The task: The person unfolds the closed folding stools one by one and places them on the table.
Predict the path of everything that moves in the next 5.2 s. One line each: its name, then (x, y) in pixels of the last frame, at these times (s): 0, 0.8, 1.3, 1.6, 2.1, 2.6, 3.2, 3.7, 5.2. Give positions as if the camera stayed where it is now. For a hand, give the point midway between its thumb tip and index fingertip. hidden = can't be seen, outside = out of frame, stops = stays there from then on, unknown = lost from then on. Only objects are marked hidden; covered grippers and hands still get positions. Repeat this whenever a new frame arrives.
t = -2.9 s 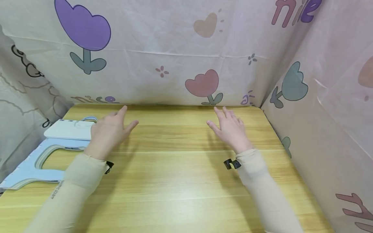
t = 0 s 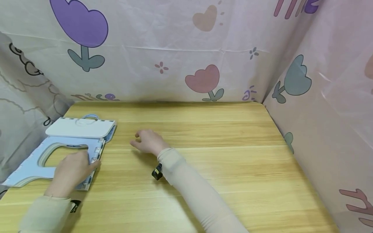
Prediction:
blue and white folding stool: (65, 146) (93, 140) (115, 137) (124, 136) (136, 135) (144, 135) (158, 137) (166, 136) (170, 128)
left hand: (86, 166) (108, 162) (126, 159) (135, 158) (145, 158) (152, 158) (164, 160) (168, 165) (172, 152)
right hand: (127, 140) (133, 139) (144, 144) (150, 143) (158, 145) (164, 146) (177, 150) (184, 150) (188, 137)

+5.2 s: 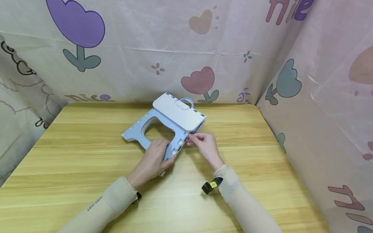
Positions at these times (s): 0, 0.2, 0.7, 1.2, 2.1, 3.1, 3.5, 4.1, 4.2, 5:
blue and white folding stool: (167, 128) (168, 126) (171, 124) (173, 121) (174, 119) (175, 121) (173, 122) (176, 123) (176, 123) (178, 128)
left hand: (168, 152) (169, 151) (171, 152) (170, 152) (171, 150) (173, 155) (169, 155) (166, 155) (165, 155) (156, 158)
right hand: (184, 137) (185, 136) (187, 134) (188, 130) (179, 136) (173, 149) (173, 149) (182, 149) (183, 149) (194, 149)

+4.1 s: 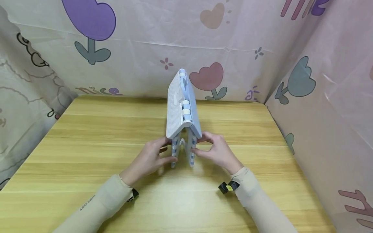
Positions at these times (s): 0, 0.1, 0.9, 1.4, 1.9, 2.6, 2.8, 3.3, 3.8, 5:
blue and white folding stool: (183, 119) (184, 119) (185, 124) stops
left hand: (172, 151) (171, 151) (162, 153) (153, 139) (156, 104) (170, 103) (170, 104) unknown
right hand: (189, 145) (190, 145) (201, 146) (209, 145) (212, 109) (190, 99) (190, 100) unknown

